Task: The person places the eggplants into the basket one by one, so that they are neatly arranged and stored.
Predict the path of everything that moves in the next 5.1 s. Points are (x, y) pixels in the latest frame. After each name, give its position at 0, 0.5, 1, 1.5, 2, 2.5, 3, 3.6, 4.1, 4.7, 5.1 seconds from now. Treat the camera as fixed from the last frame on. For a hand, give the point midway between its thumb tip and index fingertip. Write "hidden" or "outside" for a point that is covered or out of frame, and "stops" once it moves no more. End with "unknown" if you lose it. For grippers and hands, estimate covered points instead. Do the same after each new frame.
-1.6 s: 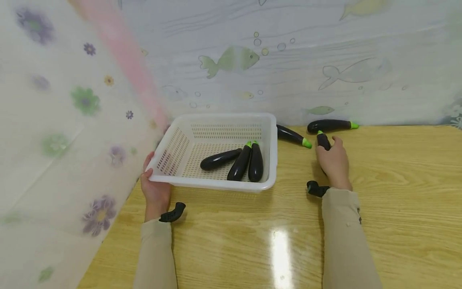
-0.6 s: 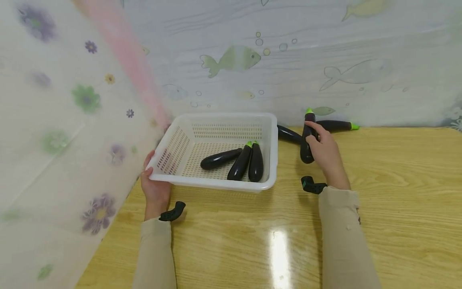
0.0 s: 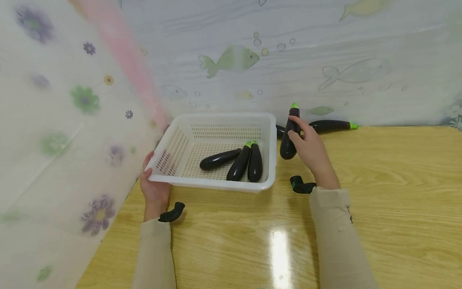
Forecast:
dark purple eggplant with green stem: (291, 133) (284, 130) (266, 130) (252, 136) (239, 145) (230, 152) (227, 163) stops
right hand: (287, 122) (280, 120) (261, 124) (245, 134) (231, 141) (222, 153) (223, 158) (230, 154) (241, 147) (259, 134) (270, 129)

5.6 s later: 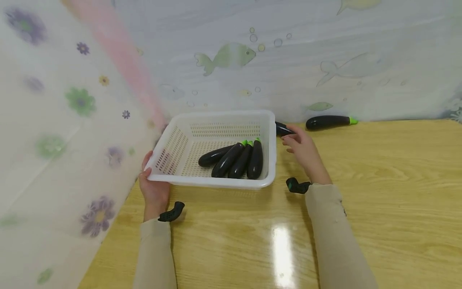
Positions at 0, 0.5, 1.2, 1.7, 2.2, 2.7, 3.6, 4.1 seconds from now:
dark purple eggplant with green stem: (287, 131) (287, 131) (286, 131) (289, 134) (298, 136) (307, 126) (271, 116) (252, 118)
right hand: (285, 131) (294, 135) (293, 132) (295, 130) (302, 126) (315, 115) (278, 104) (257, 104)

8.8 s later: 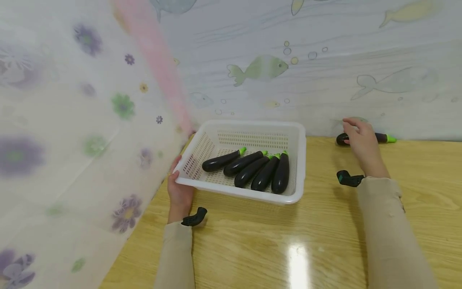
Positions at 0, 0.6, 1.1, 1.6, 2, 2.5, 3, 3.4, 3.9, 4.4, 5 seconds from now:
dark purple eggplant with green stem: (364, 139) (364, 139) (362, 138) (359, 148) (348, 154) (346, 153) (345, 137) (337, 131) (335, 126) (334, 126) (331, 132)
right hand: (342, 121) (352, 125) (349, 132) (343, 141) (333, 148) (334, 148) (335, 133) (328, 128) (328, 121) (325, 121) (323, 120)

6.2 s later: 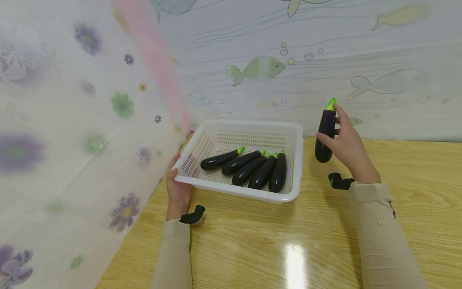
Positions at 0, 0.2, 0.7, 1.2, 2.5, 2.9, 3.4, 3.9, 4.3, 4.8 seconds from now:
dark purple eggplant with green stem: (326, 133) (325, 135) (327, 141) (333, 143) (346, 150) (346, 150) (346, 152) (344, 154) (343, 155) (340, 154)
right hand: (325, 118) (325, 118) (324, 121) (331, 122) (344, 129) (342, 130) (341, 132) (339, 134) (339, 136) (335, 134)

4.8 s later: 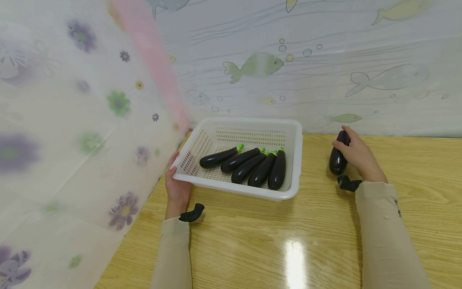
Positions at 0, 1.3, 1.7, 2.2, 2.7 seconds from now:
dark purple eggplant with green stem: (340, 151) (324, 132) (318, 129) (302, 133) (282, 151)
right hand: (335, 132) (326, 115) (321, 111) (303, 118) (277, 138)

